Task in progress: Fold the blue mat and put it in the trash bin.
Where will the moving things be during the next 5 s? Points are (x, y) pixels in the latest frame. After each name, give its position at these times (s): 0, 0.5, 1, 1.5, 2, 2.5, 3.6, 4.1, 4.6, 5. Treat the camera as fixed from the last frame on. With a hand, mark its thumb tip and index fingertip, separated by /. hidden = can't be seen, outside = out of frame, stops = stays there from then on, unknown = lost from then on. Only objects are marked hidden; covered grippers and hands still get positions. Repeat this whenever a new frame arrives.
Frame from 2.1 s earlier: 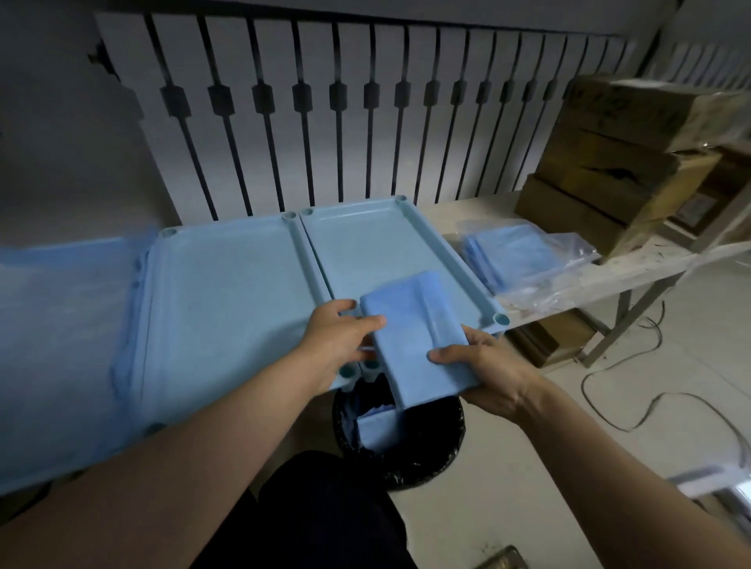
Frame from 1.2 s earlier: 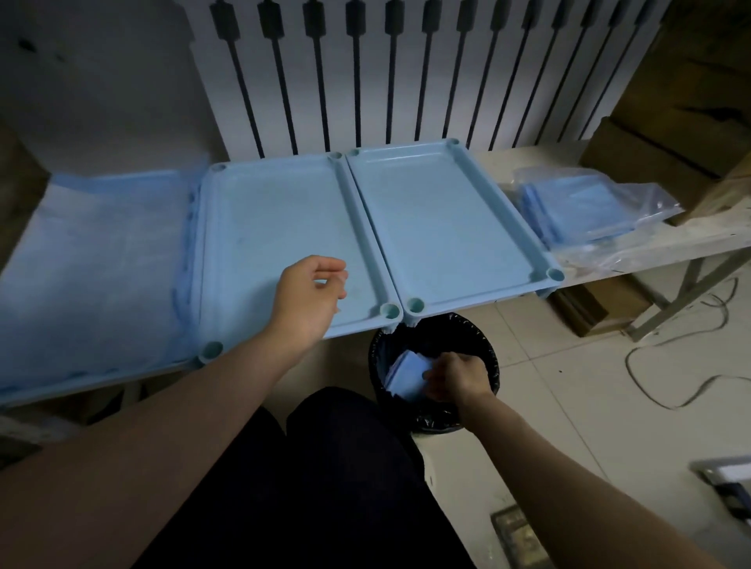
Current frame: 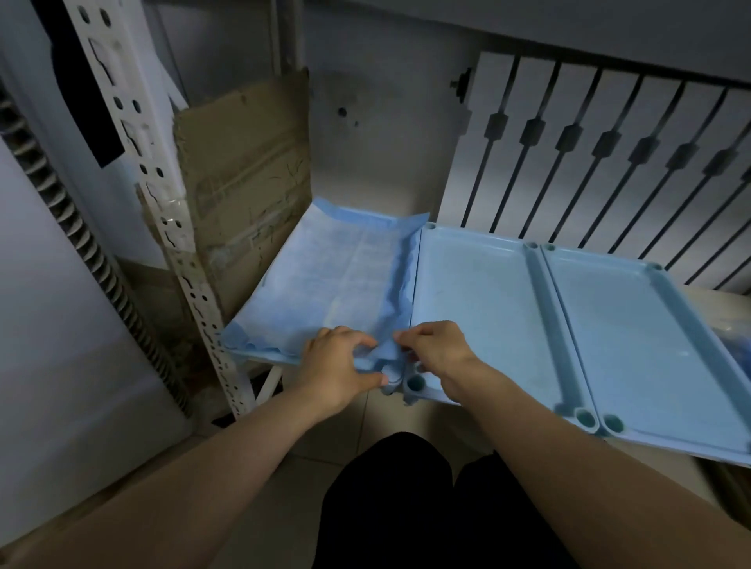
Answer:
blue mat with white padding: (334, 282) (338, 281) (344, 290) (360, 295) (381, 292) (527, 231) (557, 167) (552, 182) (506, 321) (510, 337)
left hand: (390, 374)/(376, 339) (372, 322)/(373, 324) (334, 262)/(332, 280) (362, 223)/(365, 242) (365, 197)/(358, 219) (444, 84)/(453, 87) (550, 7)/outside (474, 144)/(513, 115) (431, 367)/(409, 356) (432, 341)/(433, 336)
right hand: (399, 335)/(399, 347) (398, 321)/(394, 329) (415, 328)/(428, 324) (405, 297)/(409, 225) (529, 243)/(516, 241) outside outside outside (668, 394)/(650, 382) (671, 374)/(685, 380)

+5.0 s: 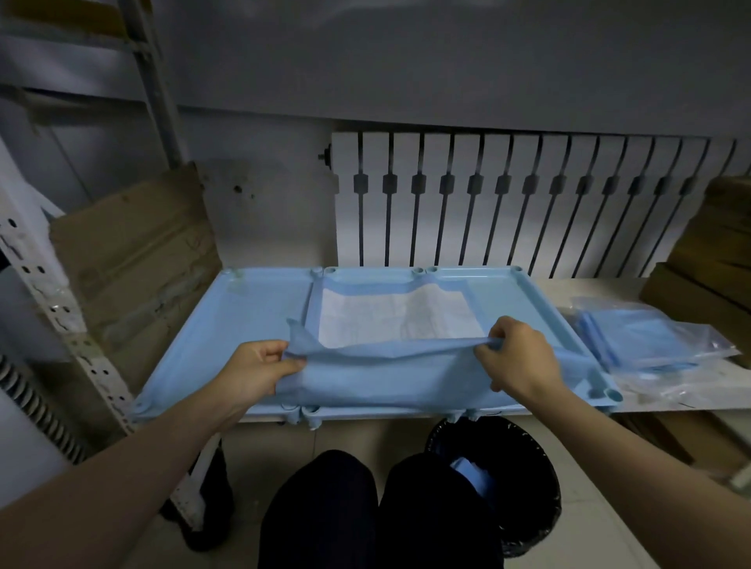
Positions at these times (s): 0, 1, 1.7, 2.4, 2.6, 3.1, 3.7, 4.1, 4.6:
blue mat with white padding: (401, 350) (391, 315) (392, 321) (391, 354) (395, 360) (399, 377) (401, 372) (404, 362) (395, 366)
left hand: (304, 362)/(307, 358) (312, 270)/(311, 278) (332, 328)/(308, 325) (309, 339)/(284, 335) (324, 330)/(310, 315) (376, 324)/(367, 306) (365, 322)/(349, 318) (353, 304)/(343, 299) (337, 302)/(309, 286)
right hand: (482, 346)/(489, 348) (456, 257)/(455, 243) (426, 357)/(423, 345) (444, 349)/(464, 367) (459, 330)/(455, 334) (449, 295)/(444, 296) (450, 301)/(448, 300) (456, 281)/(451, 280) (444, 310)/(443, 293)

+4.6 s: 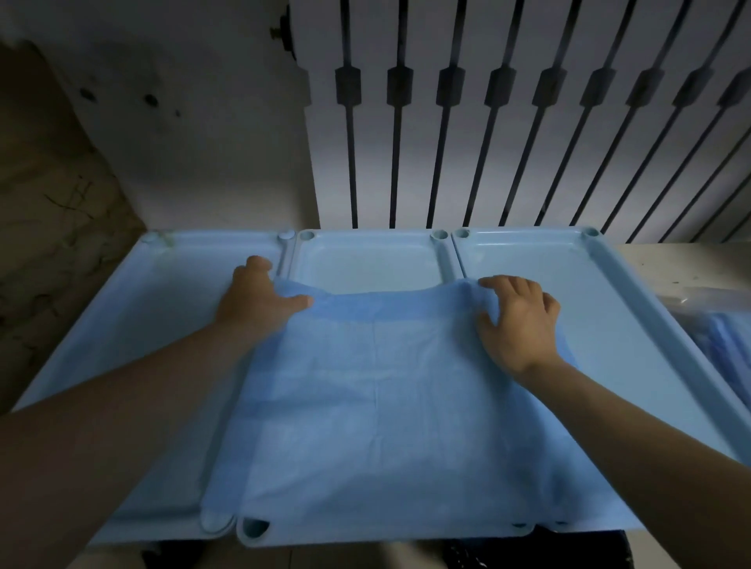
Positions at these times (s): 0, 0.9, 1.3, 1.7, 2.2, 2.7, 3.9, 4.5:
blue mat with white padding: (405, 405) (408, 400) (407, 401) (407, 411) (400, 414) (403, 414) (409, 359) (397, 377)
left hand: (313, 297)/(269, 268) (284, 379)/(250, 400) (251, 361)/(225, 352) outside/(357, 481) outside/(404, 471) (470, 546)/(460, 462) (425, 390)/(405, 343) (478, 449)/(474, 368)
right hand: (486, 313)/(483, 282) (413, 397)/(417, 343) (447, 431)/(452, 368) (412, 553)/(398, 458) (553, 551)/(536, 487) (616, 528)/(607, 527) (609, 365)/(597, 350) (544, 447)/(519, 370)

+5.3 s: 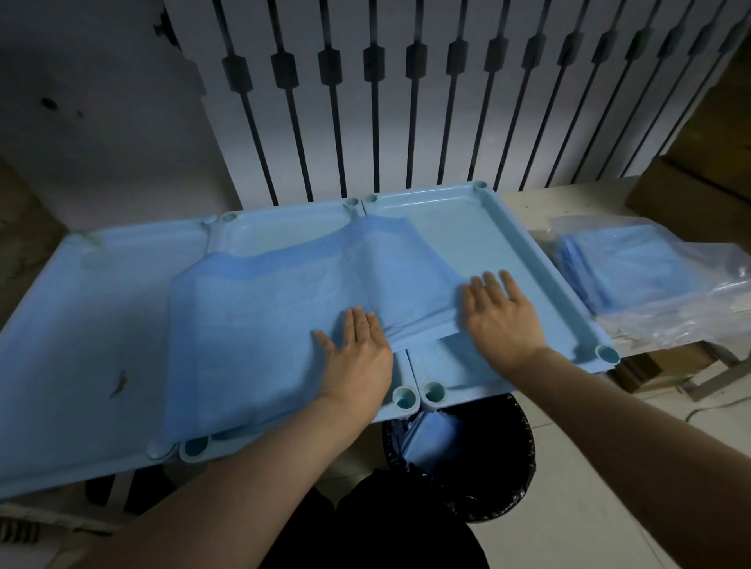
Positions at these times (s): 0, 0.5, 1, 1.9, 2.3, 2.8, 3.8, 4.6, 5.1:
blue mat with white padding: (317, 323) (312, 323) (322, 307) (313, 326) (314, 316) (326, 311) (335, 345) (339, 337) (369, 334)
left hand: (362, 361)/(364, 305) (365, 369)/(358, 325) (219, 425)/(229, 402) (212, 459)/(195, 373) (193, 405)/(198, 413) (215, 384)/(214, 401) (207, 344)/(196, 349) (181, 346)/(169, 357) (229, 336)/(218, 340)
right hand: (486, 313)/(489, 299) (397, 355)/(384, 331) (442, 365)/(425, 325) (310, 406)/(294, 386) (391, 389)/(367, 369) (471, 326)/(462, 325) (471, 313)/(475, 298) (478, 307)/(476, 286) (506, 303)/(502, 281)

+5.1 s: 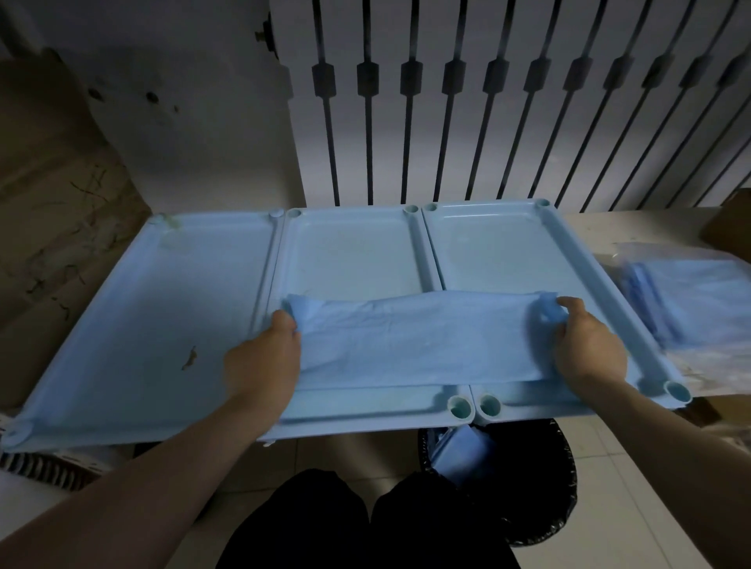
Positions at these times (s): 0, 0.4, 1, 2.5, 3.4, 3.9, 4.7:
blue mat with white padding: (425, 340) (447, 333) (444, 336) (442, 338) (442, 338) (442, 338) (456, 343)
left hand: (293, 325)/(282, 328) (310, 312)/(299, 314) (306, 339)/(304, 301) (456, 331)/(430, 290) (432, 327)/(411, 289) (337, 319)/(314, 291) (487, 354)/(473, 307)
right hand: (568, 325)/(564, 302) (589, 325)/(589, 305) (586, 338)/(581, 308) (516, 322)/(524, 291) (467, 314)/(470, 289) (469, 314)/(472, 290) (558, 345)/(605, 352)

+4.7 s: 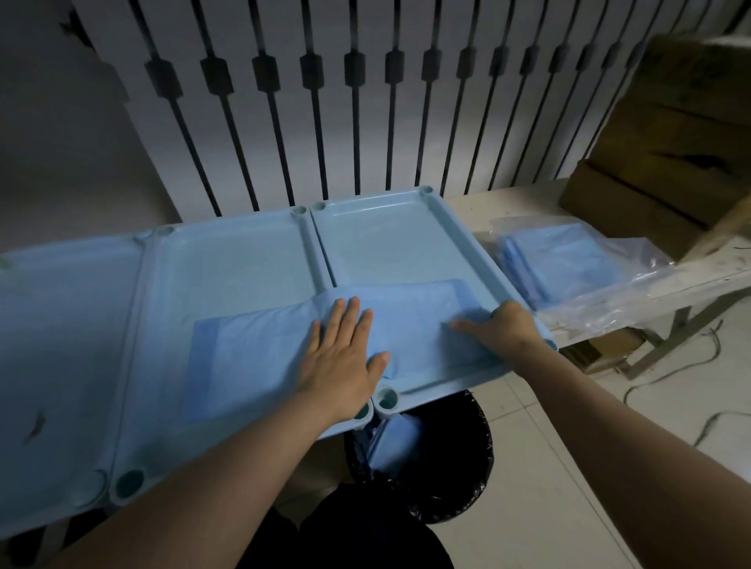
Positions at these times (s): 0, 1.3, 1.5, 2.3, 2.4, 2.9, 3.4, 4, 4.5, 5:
blue mat with white padding: (352, 343) (334, 337) (305, 344) (354, 322) (371, 321) (369, 326) (370, 330) (372, 327) (395, 319) (379, 326)
left hand: (382, 347)/(365, 303) (385, 307)/(371, 286) (347, 316)/(337, 298) (396, 329)/(381, 285) (412, 325)/(398, 279) (440, 318)/(423, 289) (436, 334)/(408, 285) (429, 336)/(406, 290) (443, 338)/(436, 305) (390, 320)/(386, 303)
right hand: (449, 324)/(491, 322) (417, 290)/(429, 292) (356, 334)/(370, 326) (441, 289)/(457, 301) (461, 292)/(471, 298) (439, 285)/(442, 257) (420, 308)/(420, 276) (458, 313)/(485, 322) (482, 291)/(495, 297) (438, 292)/(434, 299)

